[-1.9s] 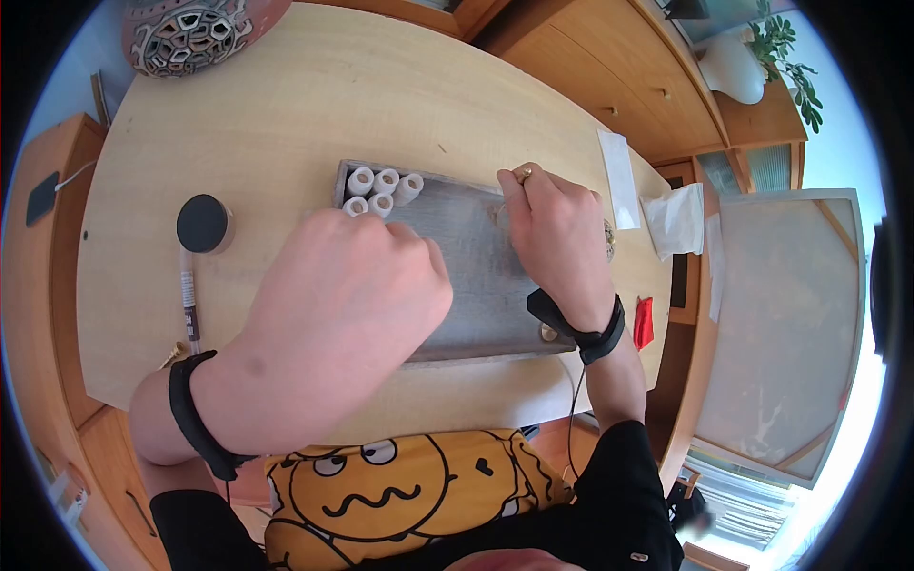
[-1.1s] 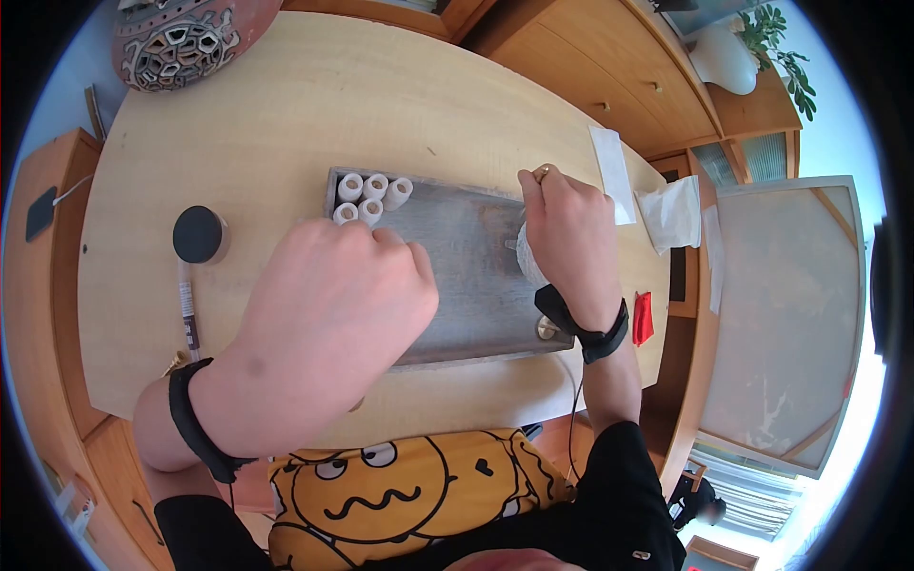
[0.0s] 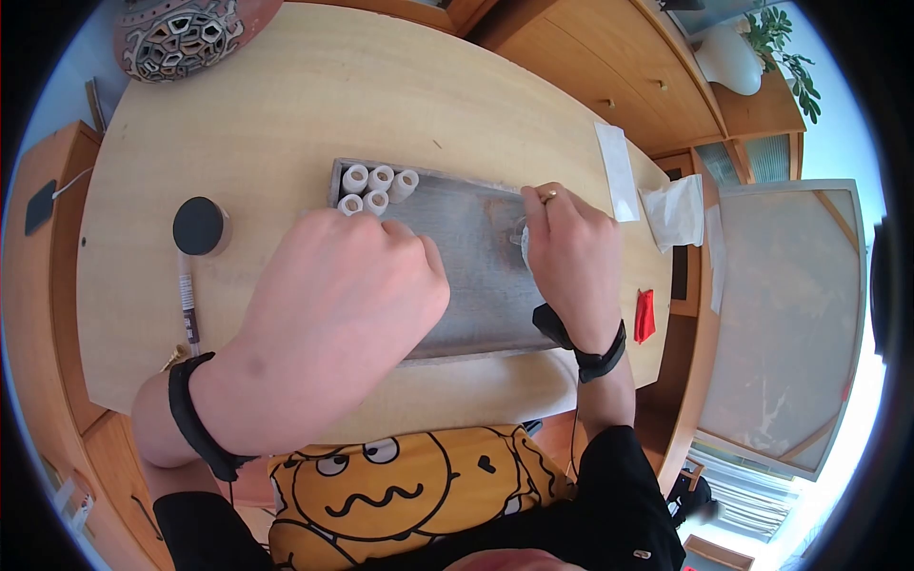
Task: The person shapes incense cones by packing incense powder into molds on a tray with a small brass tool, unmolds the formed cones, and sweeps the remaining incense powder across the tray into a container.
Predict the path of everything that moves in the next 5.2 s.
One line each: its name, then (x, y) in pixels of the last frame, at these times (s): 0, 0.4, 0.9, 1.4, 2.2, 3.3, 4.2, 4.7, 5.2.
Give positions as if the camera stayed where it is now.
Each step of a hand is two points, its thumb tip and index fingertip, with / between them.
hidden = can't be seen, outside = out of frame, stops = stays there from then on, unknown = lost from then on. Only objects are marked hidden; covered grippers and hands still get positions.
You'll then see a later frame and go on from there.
small brass spatula: (547, 197) (537, 213) (546, 217) (526, 218) (540, 231) (551, 235) (525, 240) (555, 206) (530, 216)
right hand: (526, 197)/(540, 210) (510, 211)/(530, 228) (520, 215)/(535, 231) (512, 218)/(524, 228) (522, 233)/(531, 237) (528, 240)/(535, 243) (510, 239)/(518, 240) (527, 209)/(530, 213) (523, 209)/(528, 219)

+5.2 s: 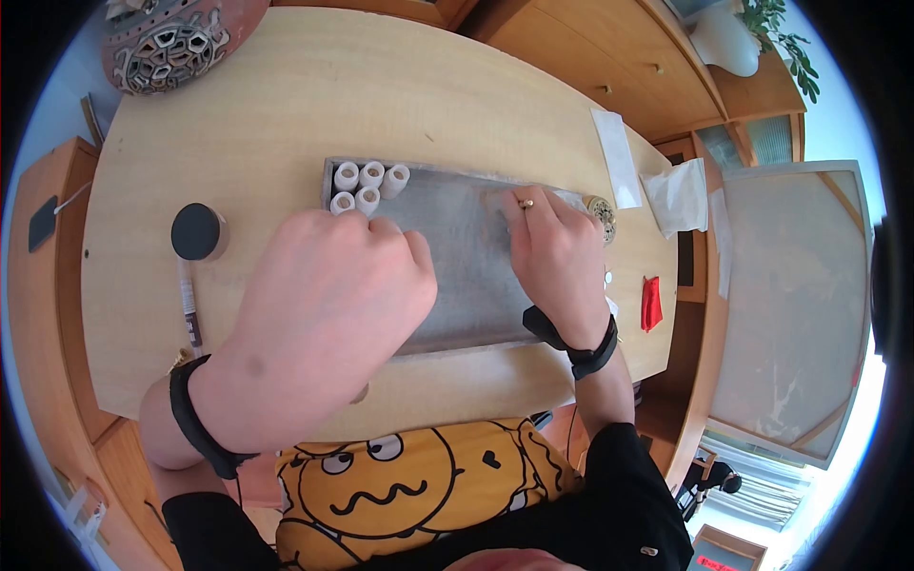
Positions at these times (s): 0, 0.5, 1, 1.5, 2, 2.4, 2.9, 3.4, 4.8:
small brass spatula: (524, 206) (529, 182) (532, 179) (526, 189) (540, 181) (510, 180) (550, 220) (533, 320) (522, 308)
left hand: (345, 301)/(357, 280) (347, 300)/(358, 282) (352, 299)/(360, 283) (351, 298)/(360, 283) (349, 298)/(360, 283) (347, 297)/(358, 282) (343, 302)/(355, 282) (352, 282)/(360, 271) (368, 275)/(363, 264)
right hand: (516, 199)/(522, 208) (516, 184)/(525, 188) (514, 182)/(520, 183) (508, 186)/(519, 193) (515, 182)/(524, 187) (492, 182)/(505, 187) (524, 213)/(530, 208) (542, 345)/(546, 330) (527, 326)/(536, 330)

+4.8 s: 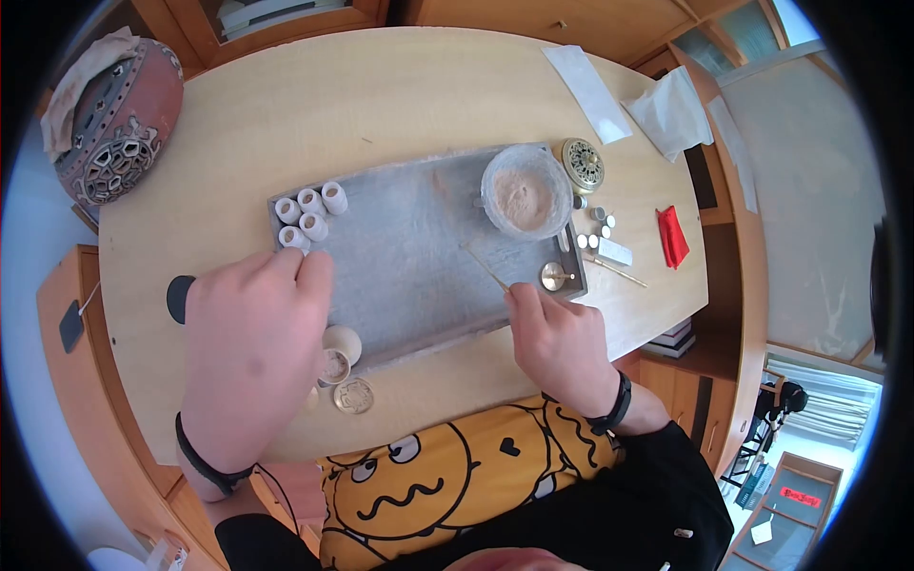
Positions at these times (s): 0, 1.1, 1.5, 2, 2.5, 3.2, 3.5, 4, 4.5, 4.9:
small brass spatula: (503, 284) (491, 248) (472, 210) (467, 217) (460, 207) (546, 239) (559, 240) (474, 224) (466, 210) (487, 221)
right hand: (513, 302)/(523, 305) (498, 266)/(515, 273) (488, 244)/(499, 244) (488, 255)/(491, 248) (474, 248)/(480, 245) (557, 276)/(560, 263) (563, 278)/(567, 261) (496, 263)/(497, 244) (479, 246)/(486, 239) (498, 268)/(504, 257)

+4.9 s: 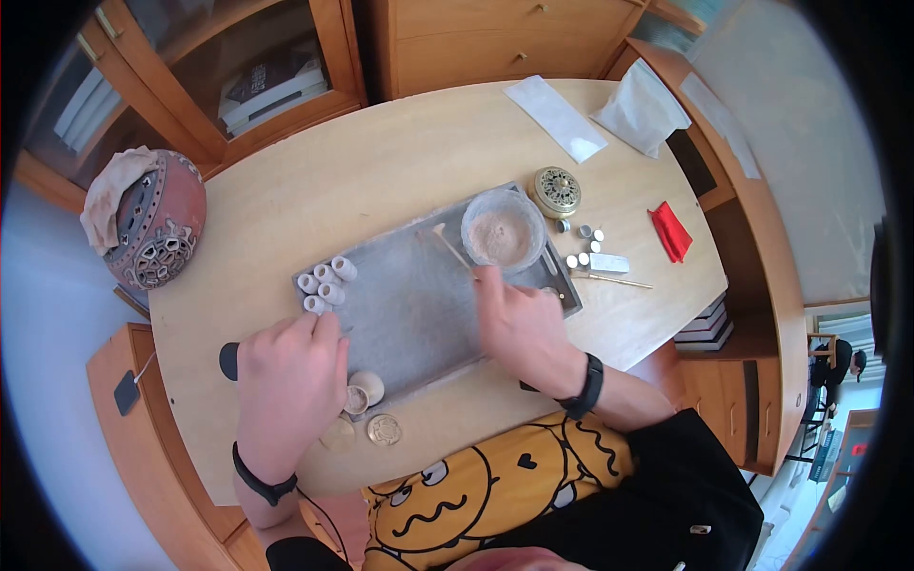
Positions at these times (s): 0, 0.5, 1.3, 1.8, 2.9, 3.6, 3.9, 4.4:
small brass spatula: (467, 264) (522, 269) (439, 260) (442, 257) (471, 267) (454, 249) (455, 246) (525, 258)
right hand: (486, 303)/(487, 292) (540, 296)/(538, 288) (464, 295)/(463, 286) (462, 294)/(459, 280) (499, 304)/(497, 296) (474, 282)/(475, 274) (475, 285)/(477, 279) (536, 273)/(538, 263)

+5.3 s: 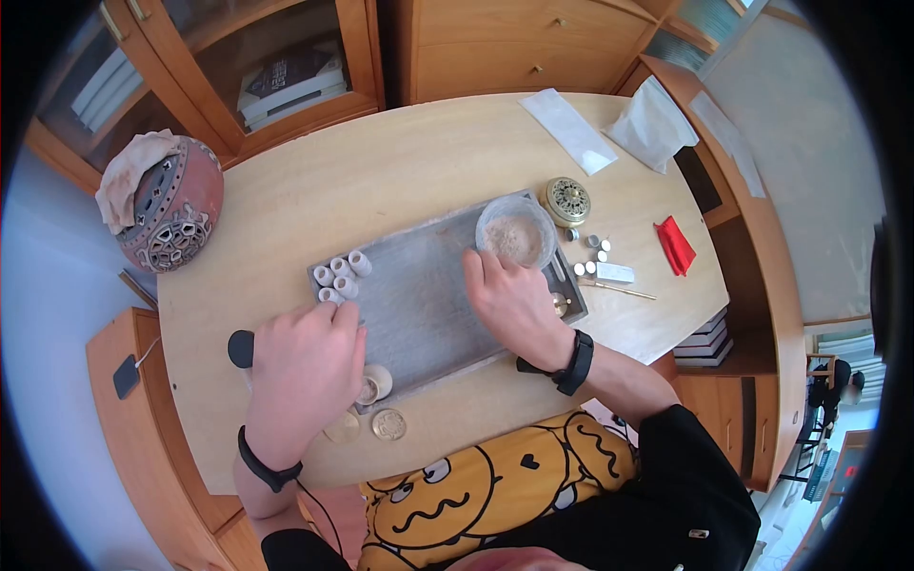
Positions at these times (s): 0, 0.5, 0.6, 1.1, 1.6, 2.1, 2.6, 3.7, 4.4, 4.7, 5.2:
small brass spatula: (463, 253) (468, 249) (476, 247) (515, 269) (455, 255) (456, 254) (472, 249) (450, 254) (519, 257) (514, 269) (454, 252)
right hand: (485, 284)/(482, 273) (491, 287)/(488, 271) (501, 287)/(494, 266) (529, 282)/(532, 272) (479, 289)/(478, 278) (477, 290)/(477, 281) (492, 279)/(485, 263) (469, 287)/(468, 278) (521, 273)/(524, 262) (523, 279)/(529, 273) (473, 280)/(472, 275)

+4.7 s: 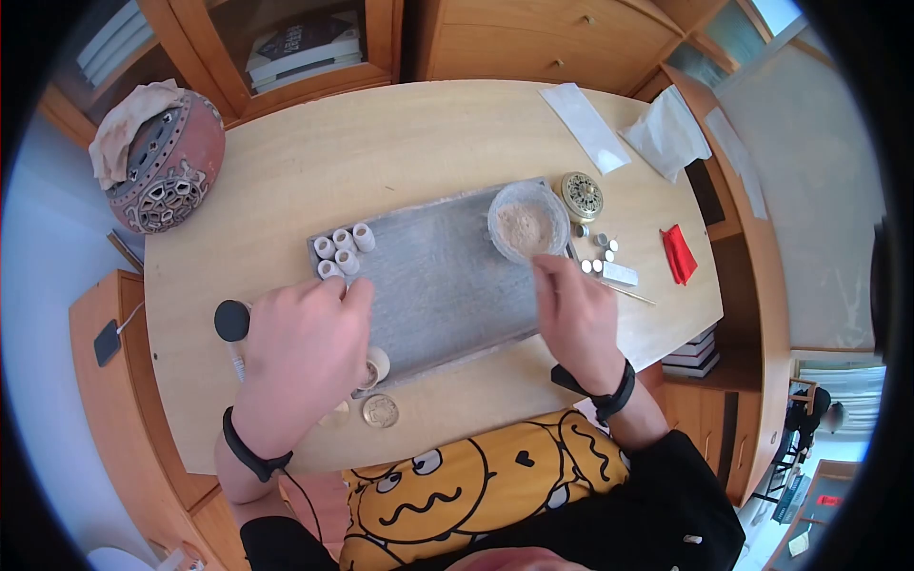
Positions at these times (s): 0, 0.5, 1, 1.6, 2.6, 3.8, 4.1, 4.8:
small brass spatula: (530, 260) (467, 236) (471, 234) (502, 260) (519, 242) (465, 338) (444, 347) (490, 324)
left hand: (344, 326)/(344, 316) (352, 316)/(345, 316) (359, 316)/(348, 314) (354, 314)/(345, 311) (342, 304)/(337, 302) (339, 307)/(328, 304) (357, 318)/(345, 311) (311, 334)/(302, 337)
right hand: (538, 271)/(544, 266) (483, 266)/(484, 261) (489, 266)/(483, 247) (516, 274)/(523, 268) (533, 250)/(533, 242) (467, 338)/(467, 339) (440, 354)/(438, 348) (465, 331)/(463, 326)

